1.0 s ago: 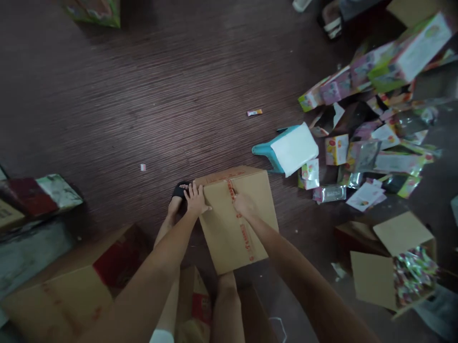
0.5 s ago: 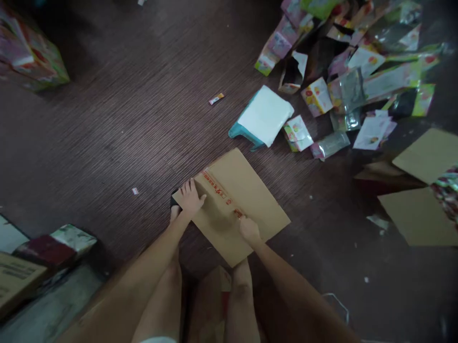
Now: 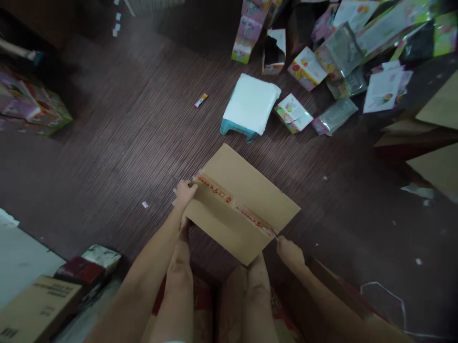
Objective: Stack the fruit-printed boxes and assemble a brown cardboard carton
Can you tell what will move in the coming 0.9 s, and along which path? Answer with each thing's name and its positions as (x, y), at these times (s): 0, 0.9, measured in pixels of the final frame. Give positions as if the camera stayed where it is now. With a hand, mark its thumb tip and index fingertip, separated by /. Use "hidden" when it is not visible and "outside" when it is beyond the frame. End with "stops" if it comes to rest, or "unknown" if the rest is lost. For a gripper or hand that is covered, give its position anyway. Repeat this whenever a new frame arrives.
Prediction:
small utility knife: (276, 237) (253, 224)
right hand: (276, 237)/(276, 241) (255, 224)/(255, 226)

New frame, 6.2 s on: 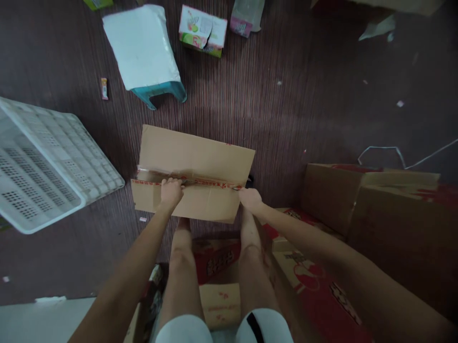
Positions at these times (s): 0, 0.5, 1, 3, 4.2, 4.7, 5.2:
brown cardboard carton with red-printed tape: (193, 175) (194, 178) (194, 174) (194, 188) (191, 193) (196, 187) (191, 187)
small utility knife: (238, 191) (244, 195) (249, 201) (208, 178) hidden hidden hidden
left hand: (183, 187)/(182, 188) (182, 186)/(182, 188) (225, 198)/(226, 190) (66, 250)/(90, 246) (199, 234)/(185, 233) (206, 203)/(198, 220) (185, 201)/(170, 211)
right hand: (245, 196)/(244, 197) (248, 195)/(242, 198) (251, 196)/(244, 197) (209, 170)/(212, 171) (198, 196)/(200, 193) (197, 187)/(201, 184) unknown

